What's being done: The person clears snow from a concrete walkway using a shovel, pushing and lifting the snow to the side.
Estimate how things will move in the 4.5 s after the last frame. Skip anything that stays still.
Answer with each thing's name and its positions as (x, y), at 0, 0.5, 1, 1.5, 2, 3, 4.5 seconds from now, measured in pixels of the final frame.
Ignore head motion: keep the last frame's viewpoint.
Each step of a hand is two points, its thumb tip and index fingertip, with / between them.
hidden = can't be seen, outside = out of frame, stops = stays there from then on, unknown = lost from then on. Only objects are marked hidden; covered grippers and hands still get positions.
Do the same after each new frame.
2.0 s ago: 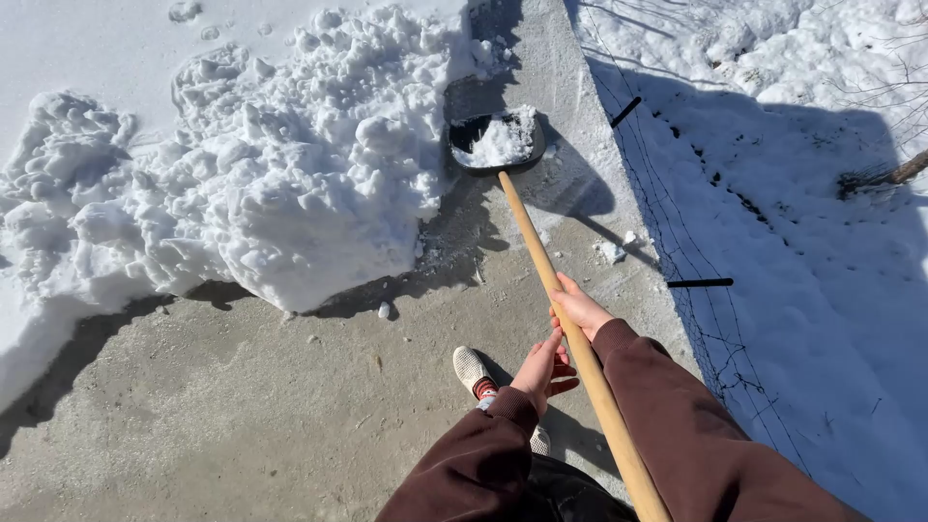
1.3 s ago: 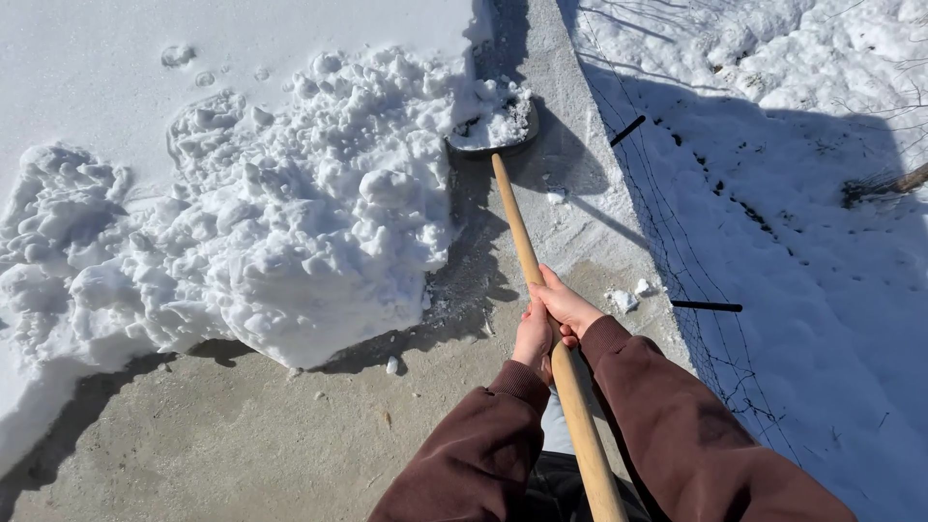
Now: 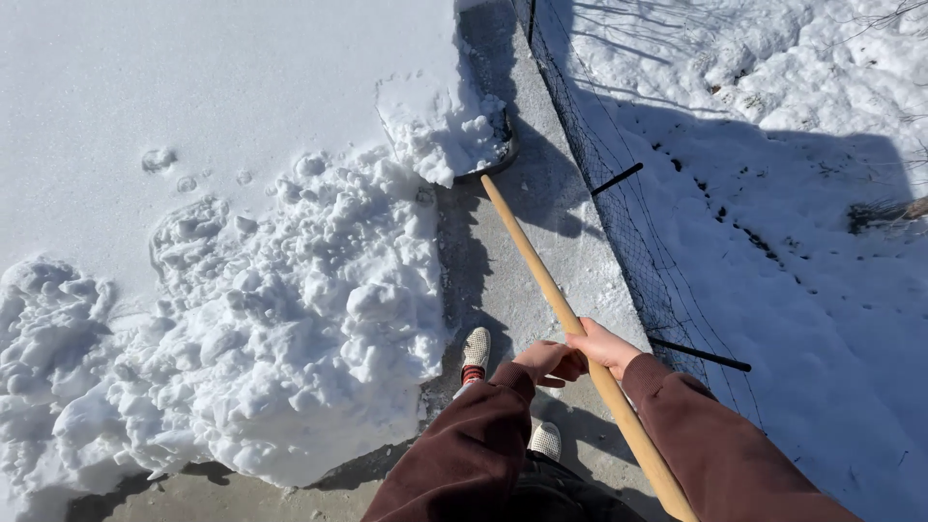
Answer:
black snow shovel with wooden handle: (531, 258) (494, 216) (496, 231) (546, 274) (679, 307) (712, 350) (532, 463)
left hand: (573, 349)/(578, 355) (513, 277)/(517, 290) (503, 285)/(521, 306) (547, 327)/(566, 351) (670, 374)/(665, 385) (714, 392)/(713, 401) (544, 492)/(539, 471)
right hand: (564, 339)/(573, 323) (515, 312)/(512, 308) (509, 325)/(510, 327) (553, 385)/(553, 378) (674, 432)/(697, 418) (733, 427)/(717, 389) outside/(552, 485)

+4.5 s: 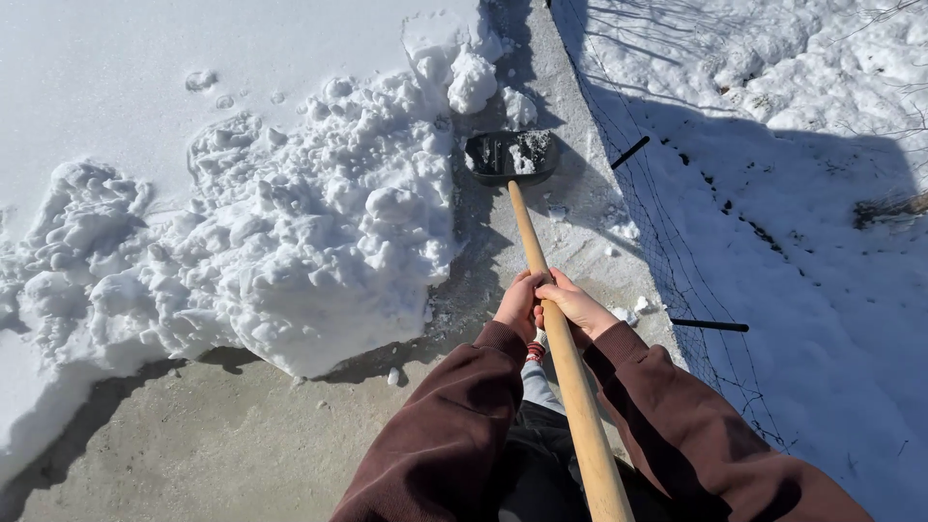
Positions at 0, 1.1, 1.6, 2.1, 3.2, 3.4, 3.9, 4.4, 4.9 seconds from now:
black snow shovel with wooden handle: (532, 249) (502, 190) (495, 123) (538, 130) (514, 62) (520, 51) (578, 70) (677, 77) (675, 80)
left hand: (542, 273)/(538, 271) (511, 245)/(501, 236) (506, 180)/(488, 181) (538, 191)/(544, 180) (534, 114)/(534, 129) (536, 113)/(536, 130) (581, 126)/(579, 143) (664, 147)/(658, 165) (662, 151)/(656, 166)
right hand: (534, 298)/(549, 274) (501, 240)/(520, 218) (488, 176)/(507, 163) (543, 163)/(551, 165) (521, 117)/(525, 131) (521, 80)/(524, 105) (571, 123)/(573, 133) (642, 135)/(661, 152) (657, 129)/(666, 144)

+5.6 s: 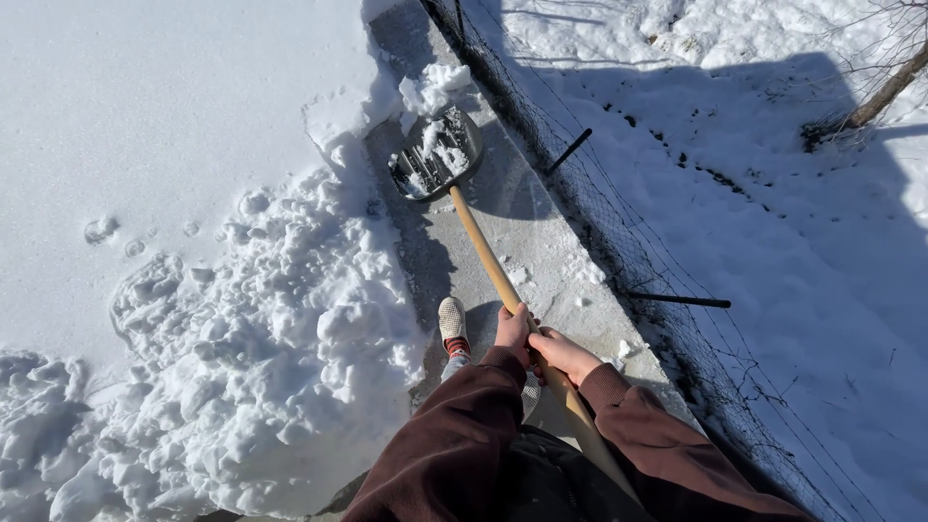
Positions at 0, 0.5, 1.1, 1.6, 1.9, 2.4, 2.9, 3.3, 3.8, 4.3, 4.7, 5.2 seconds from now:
black snow shovel with wooden handle: (487, 258) (439, 239) (397, 169) (387, 160) (387, 172) (436, 142) (563, 156) (600, 183) (579, 182) (514, 235) (480, 227) (454, 136)
left hand: (523, 301)/(511, 304) (469, 279)/(462, 282) (425, 208)/(417, 215) (410, 193)/(421, 208) (411, 209)/(420, 226) (460, 189)/(466, 210) (569, 222)/(582, 238) (598, 254)/(618, 268) (589, 246)/(599, 254) (554, 280)/(537, 293) (518, 270)/(507, 284) (481, 180)/(475, 194)
right hand: (526, 340)/(524, 345) (470, 290)/(476, 305) (425, 216)/(428, 232) (402, 225)/(413, 232) (404, 245)/(412, 251) (444, 230)/(456, 239) (554, 249)/(564, 249) (595, 276)/(625, 267) (582, 276)/(605, 266) (533, 331)/(542, 329) (509, 308)/(510, 312) (476, 196)/(473, 207)

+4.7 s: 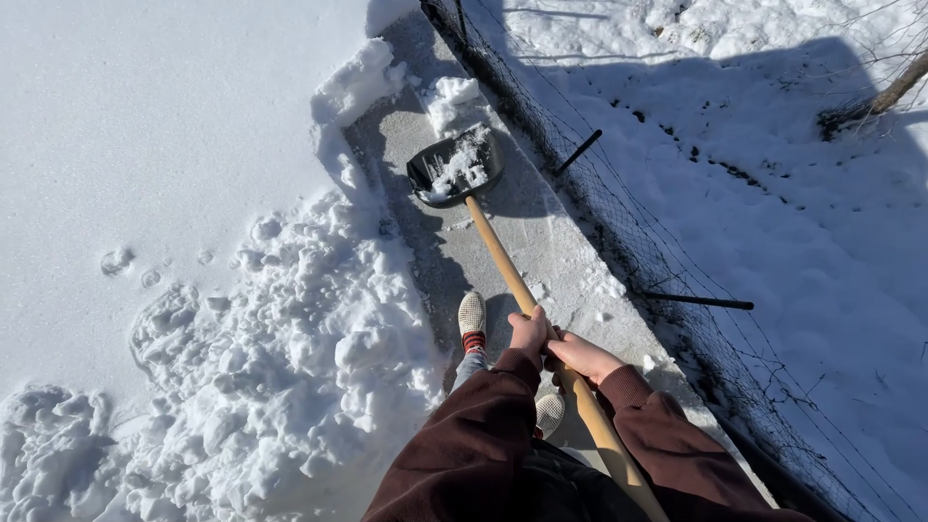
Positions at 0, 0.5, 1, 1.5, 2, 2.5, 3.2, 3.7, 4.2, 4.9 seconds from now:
black snow shovel with wooden handle: (502, 261) (470, 166) (471, 114) (490, 167) (521, 317) (541, 481) outside outside outside outside
left hand: (543, 303)/(531, 315) (500, 210)/(494, 222) (492, 149)/(477, 151) (524, 215)/(508, 211) (570, 347)/(544, 331) (560, 489)/(563, 467) outside outside outside outside
right hand: (537, 348)/(538, 351) (497, 230)/(493, 240) (486, 161)/(486, 166) (517, 234)/(528, 248) (570, 374)/(575, 370) (575, 518)/(581, 514) outside outside outside outside

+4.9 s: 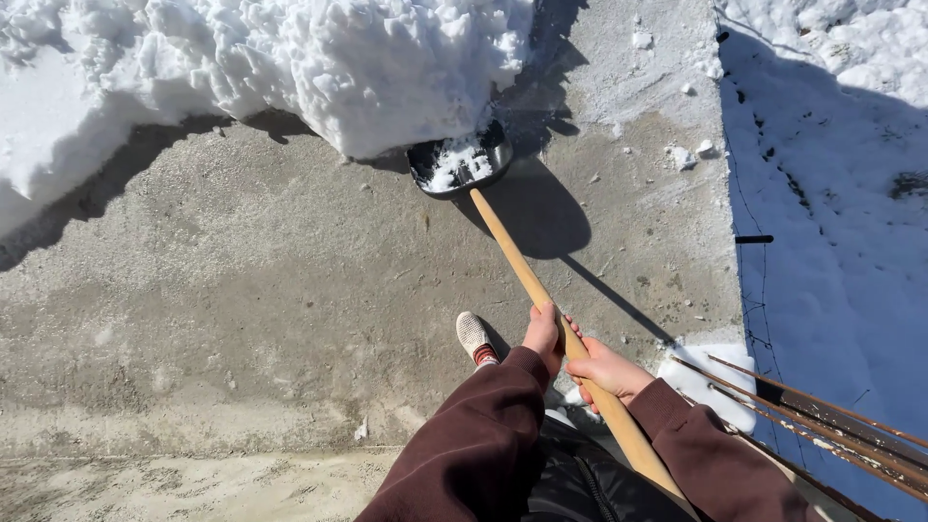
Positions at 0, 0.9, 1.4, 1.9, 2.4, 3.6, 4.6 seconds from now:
black snow shovel with wooden handle: (515, 258) (509, 235) (500, 231) (488, 226) (514, 250) (501, 211) (590, 245)
left hand: (550, 303)/(548, 302) (548, 298)/(533, 293) (527, 292)/(526, 294) (501, 276)/(519, 291) (520, 299)/(526, 311) (513, 255)/(520, 269) (590, 309)/(577, 312)
right hand: (567, 370)/(567, 354) (546, 335)/(552, 329) (532, 324)/(540, 325) (502, 326)/(507, 323) (532, 368)/(534, 364) (523, 308)/(525, 303) (579, 366)/(585, 362)

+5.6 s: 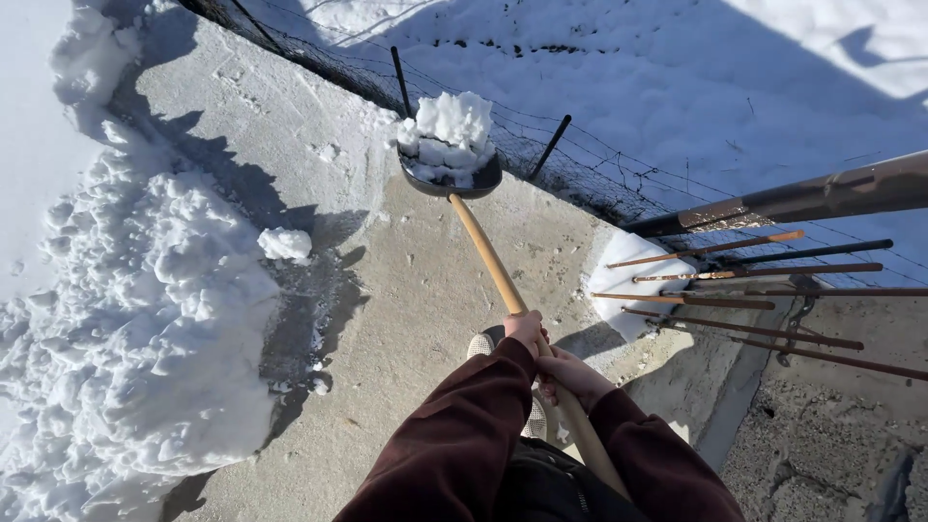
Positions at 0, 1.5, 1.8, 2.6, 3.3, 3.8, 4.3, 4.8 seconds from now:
black snow shovel with wooden handle: (492, 261) (417, 319) (406, 360) (341, 330) (291, 291) (297, 275) (274, 268) (272, 258)
left hand: (538, 315)/(531, 318) (484, 335)/(488, 345) (474, 362)/(480, 370) (406, 337)/(423, 336) (358, 303)/(373, 302) (358, 287)/(366, 285) (327, 278)/(346, 271) (328, 275)/(348, 285)
right hand: (529, 367)/(531, 361) (488, 411)/(495, 395) (485, 435)/(492, 417) (396, 380)/(401, 362) (338, 329)/(346, 321) (341, 298)/(352, 290) (334, 301)/(349, 295) (306, 311)/(328, 302)

